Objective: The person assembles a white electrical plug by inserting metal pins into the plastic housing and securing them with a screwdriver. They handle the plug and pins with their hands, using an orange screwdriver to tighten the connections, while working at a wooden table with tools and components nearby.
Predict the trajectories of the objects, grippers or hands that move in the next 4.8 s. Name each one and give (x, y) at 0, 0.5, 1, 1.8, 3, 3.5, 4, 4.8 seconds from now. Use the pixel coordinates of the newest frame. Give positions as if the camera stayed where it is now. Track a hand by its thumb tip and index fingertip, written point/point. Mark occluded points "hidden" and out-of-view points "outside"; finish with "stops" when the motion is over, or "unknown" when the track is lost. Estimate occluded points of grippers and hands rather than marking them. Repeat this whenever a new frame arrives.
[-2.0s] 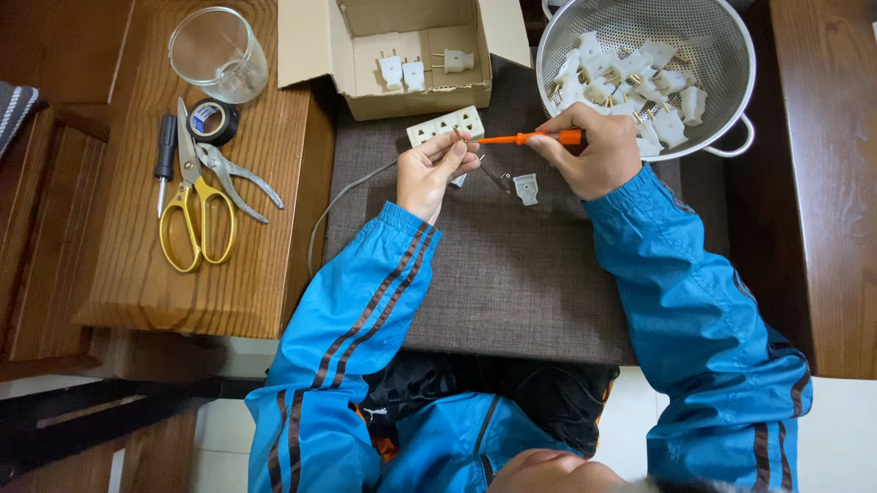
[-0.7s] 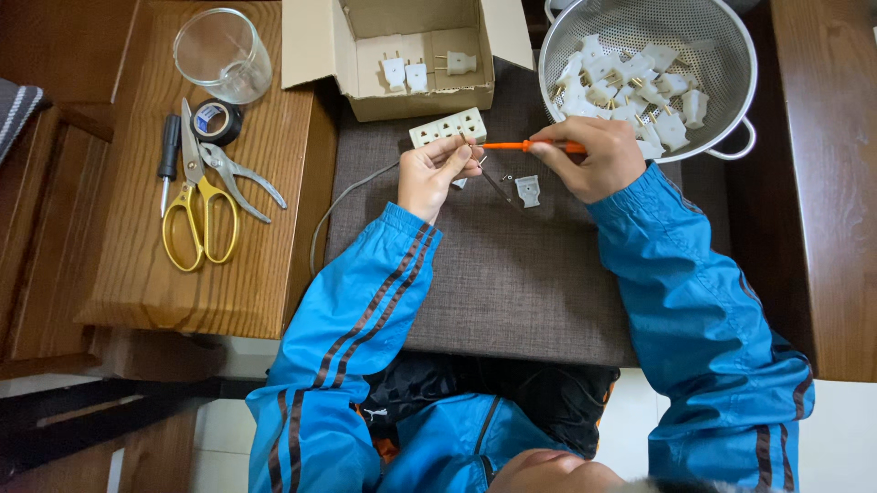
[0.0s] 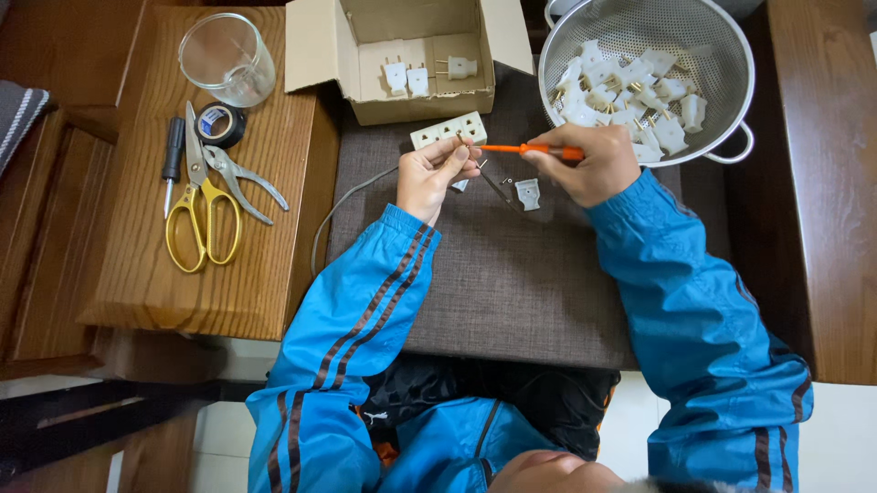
brass plug pin: (463, 141) (466, 137) (467, 140) (464, 135) (473, 137) (475, 145) stops
left hand: (467, 148)/(470, 140) (471, 145)/(474, 138) (472, 148)/(475, 141) (467, 142)/(471, 133) (479, 149)/(474, 127) (494, 157)/(493, 145) (485, 150)/(483, 147) (483, 146)/(486, 142)
right hand: (527, 153)/(530, 143) (531, 146)/(540, 139) (529, 148)/(531, 141) (527, 148)/(529, 135) (498, 175)/(499, 173) stops

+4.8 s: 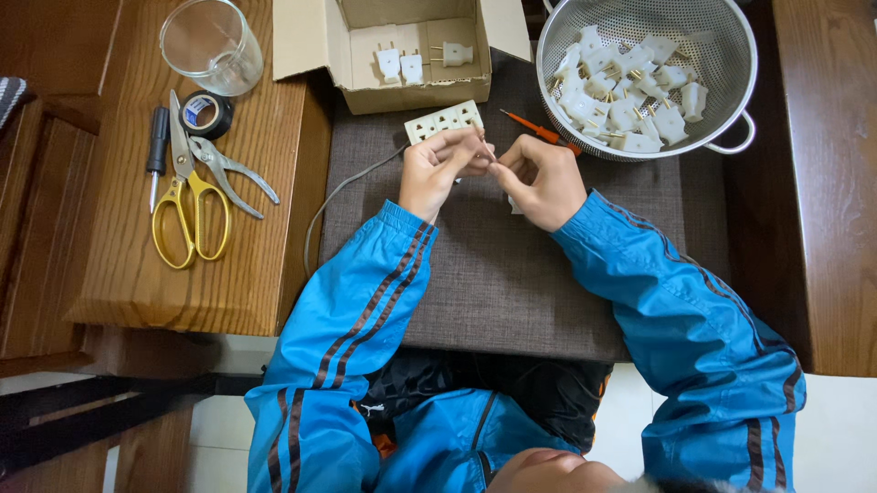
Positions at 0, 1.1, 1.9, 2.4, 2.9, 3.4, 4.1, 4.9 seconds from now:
brass plug pin: (489, 151) (491, 125) stops
left hand: (480, 138)/(483, 134) (492, 151)/(489, 143) (486, 155)/(485, 154) (489, 157)/(491, 152) (487, 155)/(488, 154) (484, 151)/(484, 150) (487, 159)/(486, 135) (484, 154)/(482, 136)

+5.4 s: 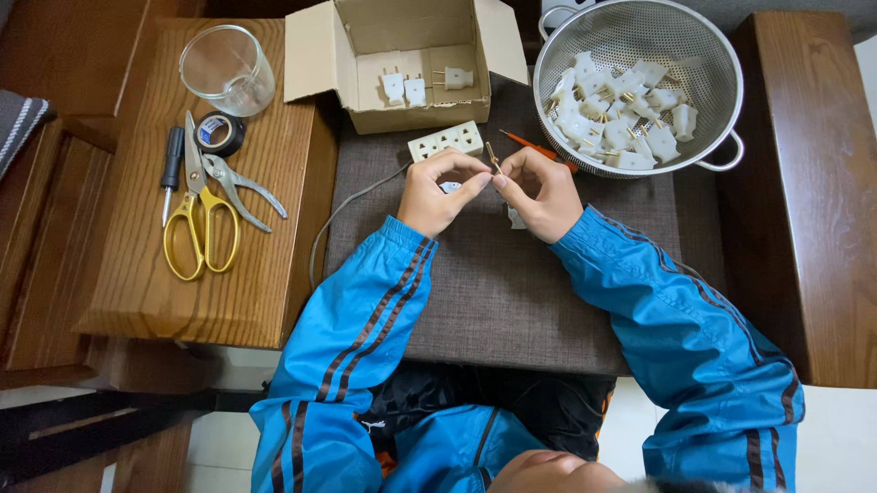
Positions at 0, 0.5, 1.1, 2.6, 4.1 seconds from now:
brass plug pin: (491, 153) (495, 148) (493, 146) (489, 151) (483, 187)
grey electrical cord: (499, 177) (502, 174) (502, 172) (498, 174) (502, 203)

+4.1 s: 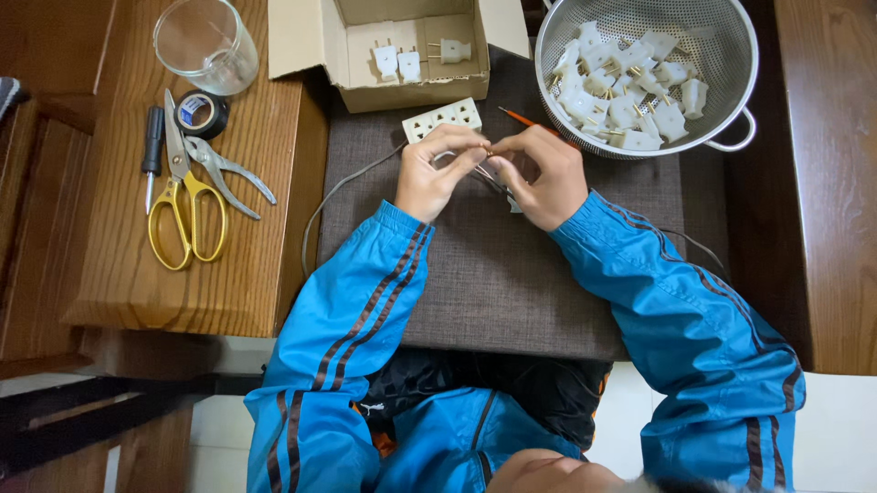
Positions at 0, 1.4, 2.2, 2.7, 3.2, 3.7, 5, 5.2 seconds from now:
orange screwdriver: (532, 125) (533, 130) (501, 144) (499, 140) (501, 144) (509, 145) (517, 134) (519, 131)
brass plug pin: (488, 149) (443, 114) (448, 114) (449, 118) stops
left hand: (489, 151)/(486, 138) (447, 123)/(439, 104) (448, 125)/(448, 106) stops
right hand: (494, 156)/(493, 148) (536, 155)/(547, 132) (515, 149)/(503, 137) (514, 148)/(502, 135) (510, 145)/(499, 134) (517, 133)/(512, 140) (542, 120)/(532, 122) (534, 127)/(541, 106)

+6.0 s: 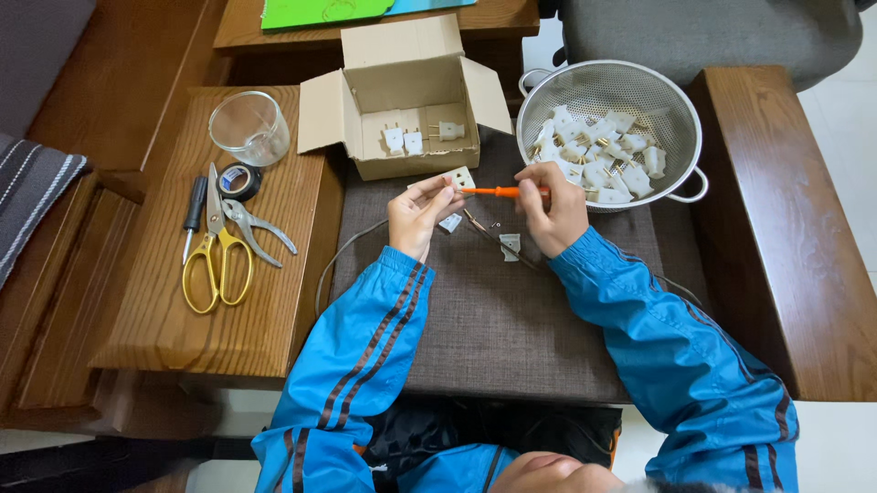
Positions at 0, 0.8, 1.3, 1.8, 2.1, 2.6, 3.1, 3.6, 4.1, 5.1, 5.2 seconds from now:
orange screwdriver: (506, 192) (492, 199) (495, 204) (494, 203) (488, 209) (510, 185) (510, 197) (514, 186) stops
brass plug pin: (454, 185) (449, 185) (447, 182) (443, 180) (444, 182) (445, 182) (448, 184) (452, 185) (452, 185) (447, 178) (442, 158)
left hand: (453, 189)/(448, 176) (447, 187)/(443, 174) (446, 184)/(444, 170) (445, 185)/(439, 168) (444, 183)/(436, 166) (446, 187)/(441, 172) (449, 188)/(443, 173) (453, 190)/(448, 174) (453, 190)/(448, 175) (450, 183)/(442, 165) (445, 168)/(433, 148)
right hand: (524, 182)/(517, 178) (510, 197)/(506, 191) (508, 207)/(504, 198) (509, 203)/(503, 197) (495, 207)/(486, 198) (520, 204)/(527, 201) (517, 208)/(529, 201) (510, 209)/(518, 207) (511, 214)/(518, 208) (492, 219)/(498, 216) (492, 224)/(497, 217)

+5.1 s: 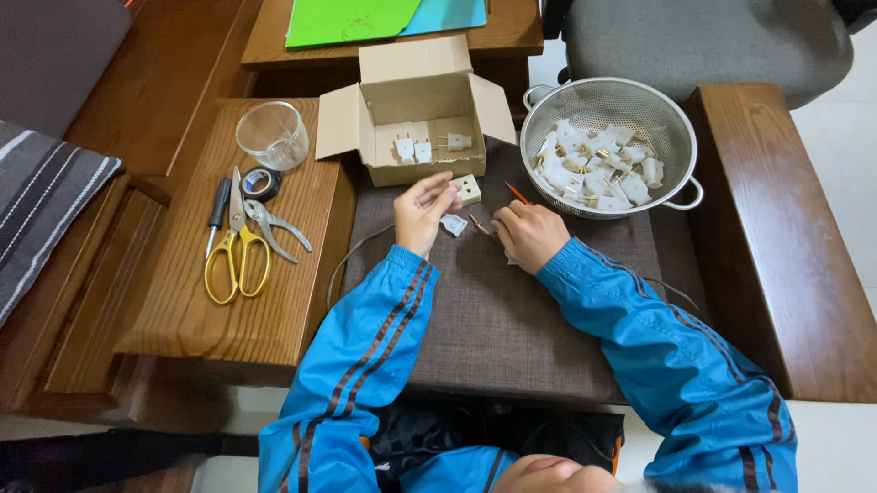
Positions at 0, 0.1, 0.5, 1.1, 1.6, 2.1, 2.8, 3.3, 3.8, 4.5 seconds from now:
brass plug pin: (454, 183) (450, 165) (450, 168) (451, 181) (461, 190) (464, 193) (476, 200) (478, 201) stops
brass plug pin: (476, 220) (476, 220) (477, 222) (481, 196) (501, 187) (507, 181) (489, 197) stops
grey electrical cord: (493, 237) (493, 237) (494, 238) (494, 214) (511, 215) (513, 207) (497, 216) stops
left hand: (456, 189)/(450, 172) (451, 174)/(441, 156) (454, 179)/(446, 161) (457, 187)/(455, 174) (467, 196)/(468, 186) (469, 198)/(470, 192) (480, 203)/(482, 195) (484, 203)/(484, 196) (488, 205)/(486, 198) (489, 206)/(491, 200)
right hand: (496, 223)/(502, 221) (496, 228)/(501, 222) (488, 244)/(495, 232) (492, 218)/(491, 202) (507, 198)/(501, 202) (510, 193)/(508, 195) (495, 208)/(497, 208) stops

